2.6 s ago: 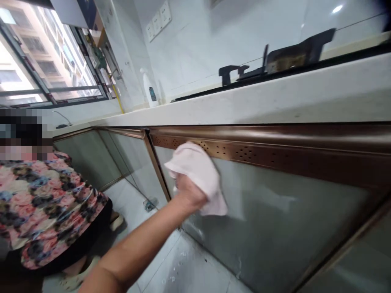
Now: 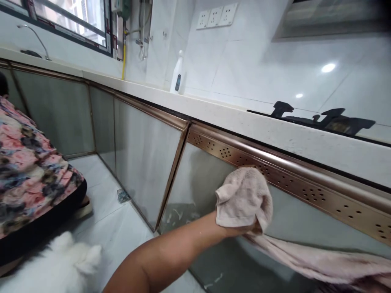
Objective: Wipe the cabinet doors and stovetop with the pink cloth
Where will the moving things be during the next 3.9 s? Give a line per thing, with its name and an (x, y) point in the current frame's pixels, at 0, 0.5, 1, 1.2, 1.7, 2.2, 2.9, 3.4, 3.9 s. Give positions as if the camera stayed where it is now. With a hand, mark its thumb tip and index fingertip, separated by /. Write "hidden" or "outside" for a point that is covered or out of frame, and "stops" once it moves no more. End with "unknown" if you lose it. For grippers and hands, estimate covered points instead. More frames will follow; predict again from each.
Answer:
pink cloth: hidden (225, 272) (292, 285) (271, 273) (327, 280) (305, 218) (356, 273) (370, 270) (323, 263)

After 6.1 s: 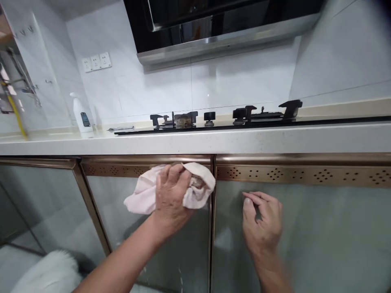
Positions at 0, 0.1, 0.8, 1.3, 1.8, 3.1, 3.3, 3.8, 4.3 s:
pink cloth: hidden (178, 189) (189, 206) (188, 209) (184, 216) (191, 230) (190, 227) (189, 228) (187, 226)
right hand: (248, 201)/(243, 196) (247, 202)/(243, 198) (212, 205)/(206, 189) (213, 190)/(210, 192) (212, 189)/(207, 180) (211, 188)/(205, 182) (209, 182)/(203, 177) (205, 180)/(205, 179) (197, 177)/(199, 177)

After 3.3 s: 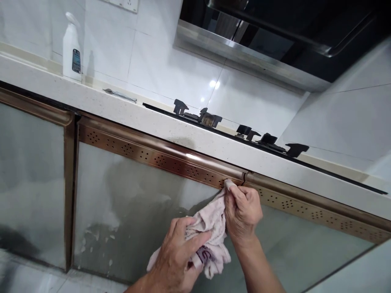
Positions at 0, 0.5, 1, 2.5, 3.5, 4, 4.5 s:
pink cloth: (205, 234) (203, 235) (205, 234) (209, 250) (205, 249) (205, 250) (208, 253)
left hand: (194, 256)/(211, 236) (192, 255)/(209, 234) (191, 257)/(209, 237) (196, 240)/(203, 241) (192, 273)/(204, 244) (192, 272)/(204, 246) (192, 276)/(205, 249)
right hand: (231, 193)/(228, 187) (228, 191)/(227, 189) (224, 185)/(225, 186) (221, 187)/(220, 186) (228, 196)/(227, 188) (230, 197)/(227, 190) (232, 198)/(227, 188)

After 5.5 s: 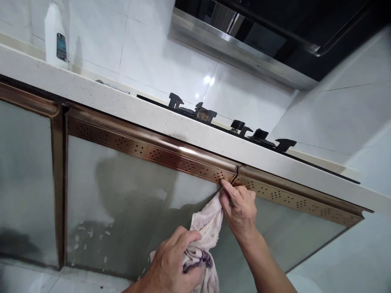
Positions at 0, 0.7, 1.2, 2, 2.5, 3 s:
pink cloth: (202, 244) (182, 207) (171, 194) (203, 188) (168, 251) (180, 218)
left hand: (189, 266)/(200, 241) (171, 222)/(182, 208) (168, 200)/(170, 194) (192, 197)/(193, 191) (175, 252)/(173, 239) (175, 218)/(172, 210)
right hand: (225, 190)/(222, 182) (202, 164)/(201, 160) (196, 183)/(199, 166) (227, 195)/(225, 188) (176, 251)/(174, 249) (195, 227)/(197, 217)

